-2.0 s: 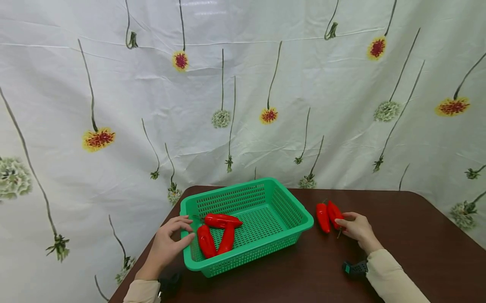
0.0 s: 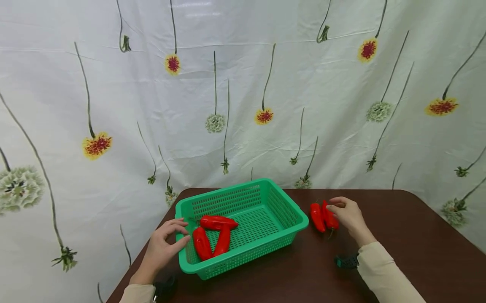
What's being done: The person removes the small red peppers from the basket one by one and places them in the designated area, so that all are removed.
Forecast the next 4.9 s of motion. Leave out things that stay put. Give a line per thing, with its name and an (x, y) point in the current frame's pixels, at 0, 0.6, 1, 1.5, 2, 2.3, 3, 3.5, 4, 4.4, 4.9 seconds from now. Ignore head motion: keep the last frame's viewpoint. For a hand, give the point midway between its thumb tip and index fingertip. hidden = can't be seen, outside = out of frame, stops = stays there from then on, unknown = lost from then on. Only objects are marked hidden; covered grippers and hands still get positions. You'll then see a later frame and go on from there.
right hand: (318, 203) (283, 194) (262, 191) (237, 192) (227, 198) (220, 204) (219, 213) (218, 217) (219, 221) stops

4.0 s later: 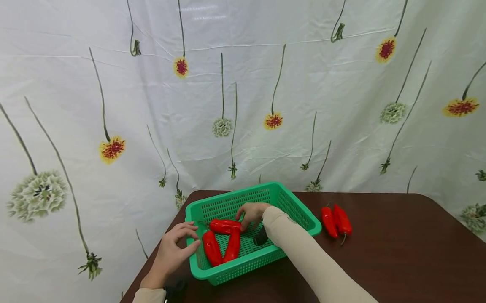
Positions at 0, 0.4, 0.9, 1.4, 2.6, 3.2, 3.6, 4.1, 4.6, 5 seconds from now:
red chili pepper: (227, 226) (227, 227) (226, 227) (226, 227) (223, 209) (231, 196) (244, 185) (267, 179) (289, 180) (296, 178)
right hand: (228, 225) (228, 227) (229, 227) (230, 225) (226, 209) (234, 197) (247, 190) (269, 186) (290, 190) (296, 188)

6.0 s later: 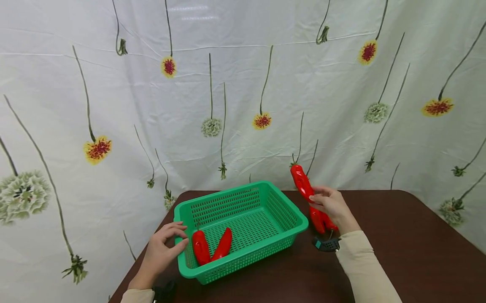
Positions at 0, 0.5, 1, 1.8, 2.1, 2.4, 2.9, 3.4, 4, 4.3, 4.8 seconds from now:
red chili pepper: (302, 183) (312, 186) (319, 191) (330, 195) (332, 198) (336, 201) (339, 205) (339, 208) (340, 211) stops
right hand: (300, 191) (309, 195) (316, 198) (326, 202) (329, 205) (333, 209) (334, 213) (335, 216) (336, 217) stops

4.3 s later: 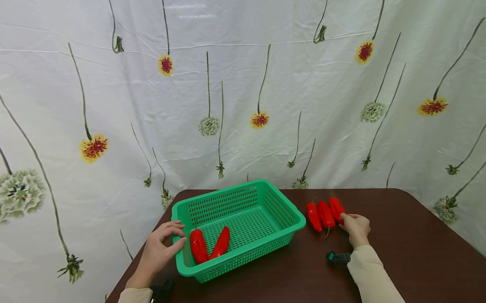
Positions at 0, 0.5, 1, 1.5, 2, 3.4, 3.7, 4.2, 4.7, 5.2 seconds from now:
right hand: (333, 216) (334, 218) (334, 218) (334, 219) (335, 219) (334, 214) (324, 206) (303, 202) (283, 196) (266, 200)

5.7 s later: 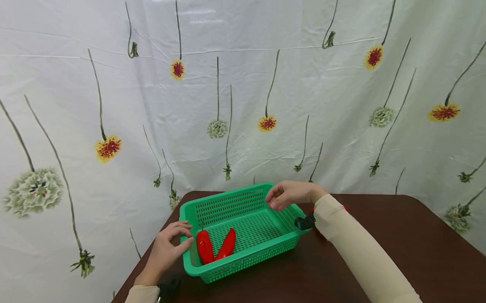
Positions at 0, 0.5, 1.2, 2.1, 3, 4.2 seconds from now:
right hand: (260, 204) (251, 208) (237, 211) (221, 221) (219, 229) (222, 234)

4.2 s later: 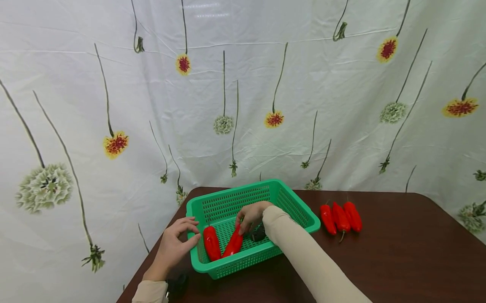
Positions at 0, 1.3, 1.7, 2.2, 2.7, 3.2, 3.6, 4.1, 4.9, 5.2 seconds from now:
red chili pepper: (234, 242) (232, 238) (233, 235) (231, 233) (235, 229) (239, 223) (243, 220) (252, 214) (273, 202) (278, 198)
right hand: (228, 231) (227, 225) (227, 221) (225, 219) (229, 213) (236, 207) (243, 205) (254, 201) (279, 197) (285, 197)

